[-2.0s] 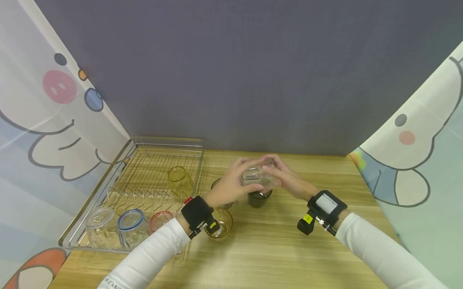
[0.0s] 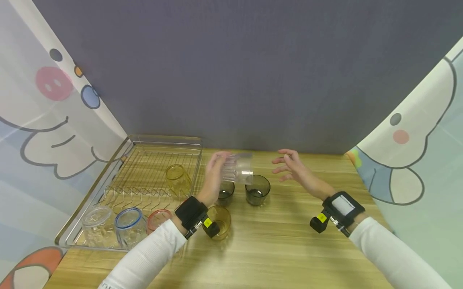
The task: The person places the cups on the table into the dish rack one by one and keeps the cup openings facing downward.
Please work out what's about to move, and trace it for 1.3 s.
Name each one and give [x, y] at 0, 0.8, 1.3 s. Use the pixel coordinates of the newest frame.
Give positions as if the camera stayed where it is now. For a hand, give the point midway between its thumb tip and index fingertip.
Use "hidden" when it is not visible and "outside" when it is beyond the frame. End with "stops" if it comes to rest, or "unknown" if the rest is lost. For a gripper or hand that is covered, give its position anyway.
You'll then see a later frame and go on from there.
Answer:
clear ribbed glass: [237, 169] [229, 160] hidden
left hand: [227, 156] [218, 146] unknown

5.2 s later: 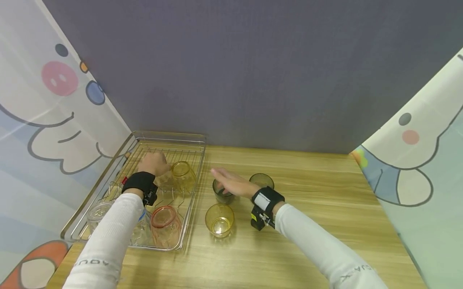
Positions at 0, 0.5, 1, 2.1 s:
left hand: [162, 168] [164, 166] [161, 155] [162, 140]
right hand: [209, 172] [210, 172] [218, 166] [258, 146]

